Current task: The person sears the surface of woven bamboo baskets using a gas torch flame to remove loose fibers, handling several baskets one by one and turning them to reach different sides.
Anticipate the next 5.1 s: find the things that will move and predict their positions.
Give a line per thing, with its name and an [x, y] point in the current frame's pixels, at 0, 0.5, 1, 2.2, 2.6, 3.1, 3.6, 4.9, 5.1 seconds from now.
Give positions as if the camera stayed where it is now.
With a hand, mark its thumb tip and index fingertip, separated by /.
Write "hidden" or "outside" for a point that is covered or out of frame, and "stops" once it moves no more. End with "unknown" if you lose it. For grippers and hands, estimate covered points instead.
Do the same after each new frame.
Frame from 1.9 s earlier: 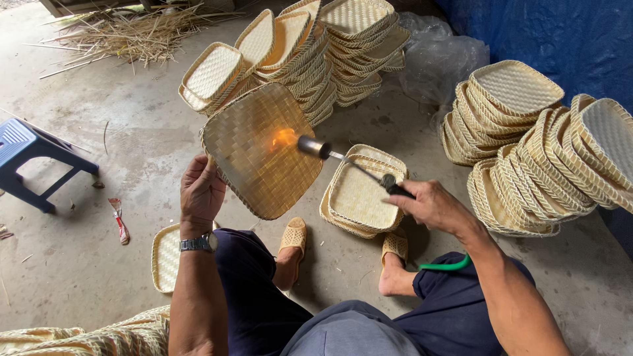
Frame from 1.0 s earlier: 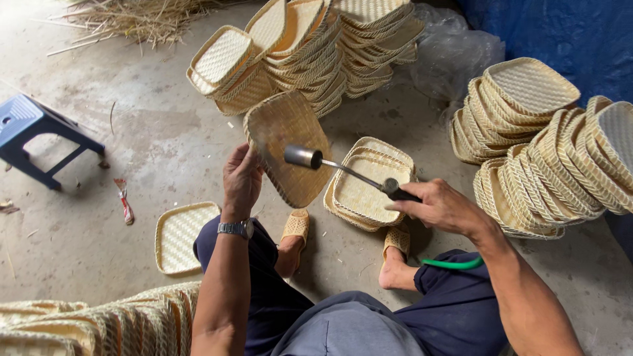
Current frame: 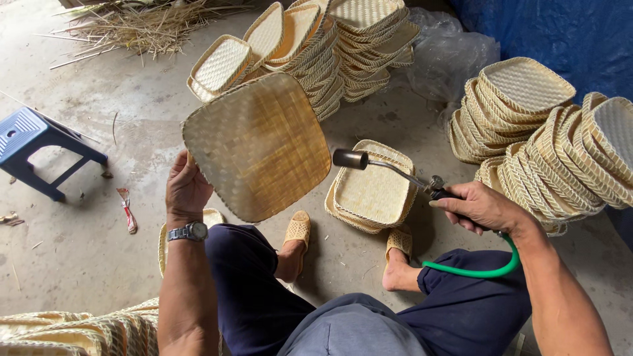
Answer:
gas torch with green hose: [398, 172] [408, 164] [396, 167] [371, 172] [373, 169] [385, 181] [358, 193] [390, 130] [387, 134]
square woven bamboo basket: [257, 146] [273, 175] [285, 190] [298, 182] [293, 170] [285, 162] [285, 163] [353, 207] [349, 228]
left hand: [189, 158]/[194, 149] [206, 166]/[215, 160] [256, 175]/[266, 170] [256, 163]/[264, 157] [245, 162]/[249, 155] [237, 165]/[240, 156] [249, 163]/[250, 157] [311, 184]/[293, 163] [292, 188]/[303, 188]
right hand: [438, 203]/[451, 218] [445, 195]/[460, 213] [440, 197]/[452, 212] [398, 201]/[409, 213] [396, 198]/[413, 212] [412, 211]/[425, 225] [399, 226]/[397, 228] [397, 191]/[404, 187] [401, 195]/[406, 191]

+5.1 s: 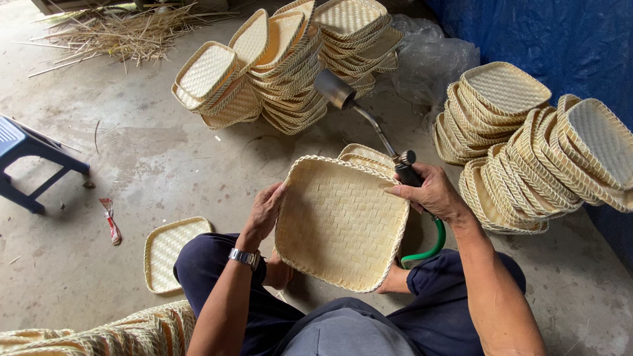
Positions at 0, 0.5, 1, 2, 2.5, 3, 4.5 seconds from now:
gas torch with green hose: [378, 130] [359, 172] [384, 166] [337, 198] [369, 176] [341, 155] [370, 166]
square woven bamboo basket: [341, 223] [291, 174] [280, 168] [277, 136] [263, 145] [297, 173] [299, 175]
left hand: [285, 185]/[296, 184] [270, 176]/[267, 167] [243, 170]/[242, 161] [233, 169]/[241, 158] [217, 179]/[221, 172] [240, 175]/[251, 170] [269, 184]/[269, 172]
right hand: [392, 190]/[397, 186] [396, 208]/[392, 210] [415, 198]/[420, 211] [374, 227]/[377, 225] [397, 207]/[406, 215] [369, 191]/[376, 194] [399, 202]/[406, 217]

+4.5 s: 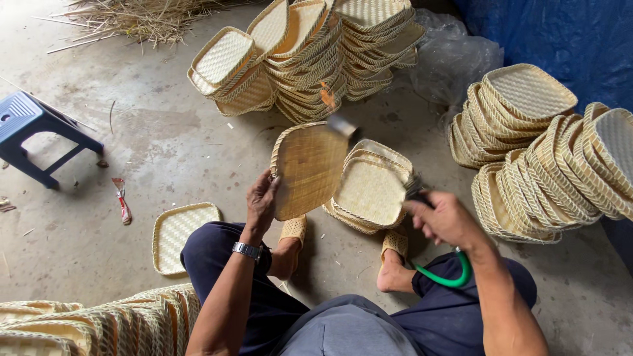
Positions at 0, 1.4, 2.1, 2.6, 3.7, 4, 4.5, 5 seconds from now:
gas torch with green hose: [382, 163] [363, 193] [373, 182] [386, 170] [372, 170] [372, 176] [385, 174] [366, 190]
square woven bamboo basket: [309, 170] [247, 133] [258, 140] [253, 132] [260, 130] [268, 138] [241, 124] [236, 125]
left hand: [278, 178]/[278, 165] [211, 175]/[218, 165] [207, 166]/[211, 164] [207, 170]/[214, 160] [206, 155]/[214, 155] [210, 155]/[223, 152] [183, 152]/[195, 146] [177, 156]/[190, 146]
right hand: [410, 202]/[417, 217] [393, 234]/[388, 229] [405, 217]/[402, 219] [414, 215]/[422, 228] [401, 215]/[400, 215] [398, 214]/[399, 218] [410, 218]/[415, 225] [392, 226]/[397, 234]

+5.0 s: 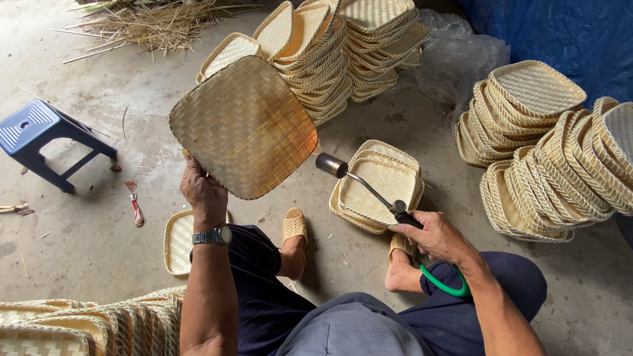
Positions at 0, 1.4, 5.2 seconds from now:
gas torch with green hose: [372, 191] [371, 175] hidden
square woven bamboo basket: [243, 128] [277, 141] [189, 239]
left hand: [186, 158]/[198, 148] [276, 199]/[281, 186] [204, 269]/[203, 272]
right hand: [399, 227]/[404, 235] [408, 217]/[405, 215] unknown

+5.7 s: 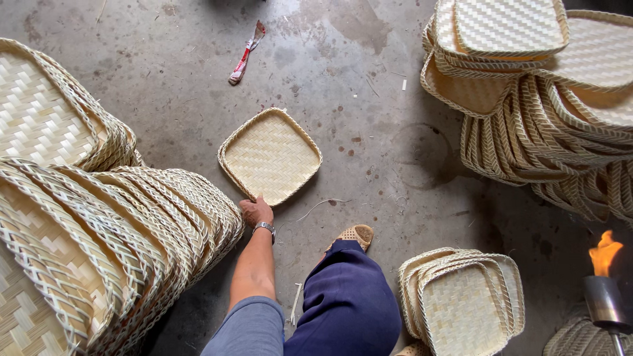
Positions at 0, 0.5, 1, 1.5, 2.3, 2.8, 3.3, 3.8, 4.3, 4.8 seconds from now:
square woven bamboo basket: [464, 310] [464, 310] [464, 310] [456, 299] [542, 264] [616, 187] [585, 190] [573, 209] [552, 227] [531, 254]
left hand: [261, 194]/[250, 202] [323, 223]/[313, 215] [503, 289]/[507, 264] [428, 289]/[411, 280] [483, 258]/[474, 256] [494, 192]/[477, 190] [484, 188]/[470, 188] [490, 195]/[479, 191] [494, 198]/[486, 194] [500, 211]/[494, 207]

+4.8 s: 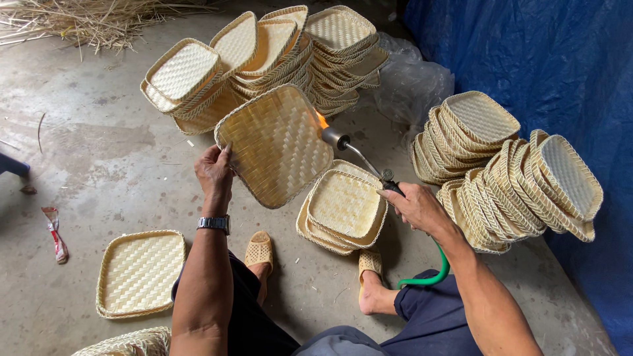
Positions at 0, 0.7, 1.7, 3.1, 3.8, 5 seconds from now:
gas torch with green hose: [366, 162] [361, 157] [343, 171] [420, 99] [351, 161] [369, 165]
square woven bamboo basket: [274, 145] [284, 160] [285, 171] [351, 139] [295, 111] [275, 106]
left hand: [227, 144]/[230, 146] [237, 147]/[238, 147] [232, 149]/[239, 151] [294, 181]/[296, 181] [260, 159]/[257, 158] [241, 155]/[237, 149]
right hand: [382, 193]/[398, 209] [379, 188]/[394, 206] [370, 202]/[382, 220] [398, 144]/[405, 148] [374, 199]/[381, 205] [392, 202]/[399, 209]

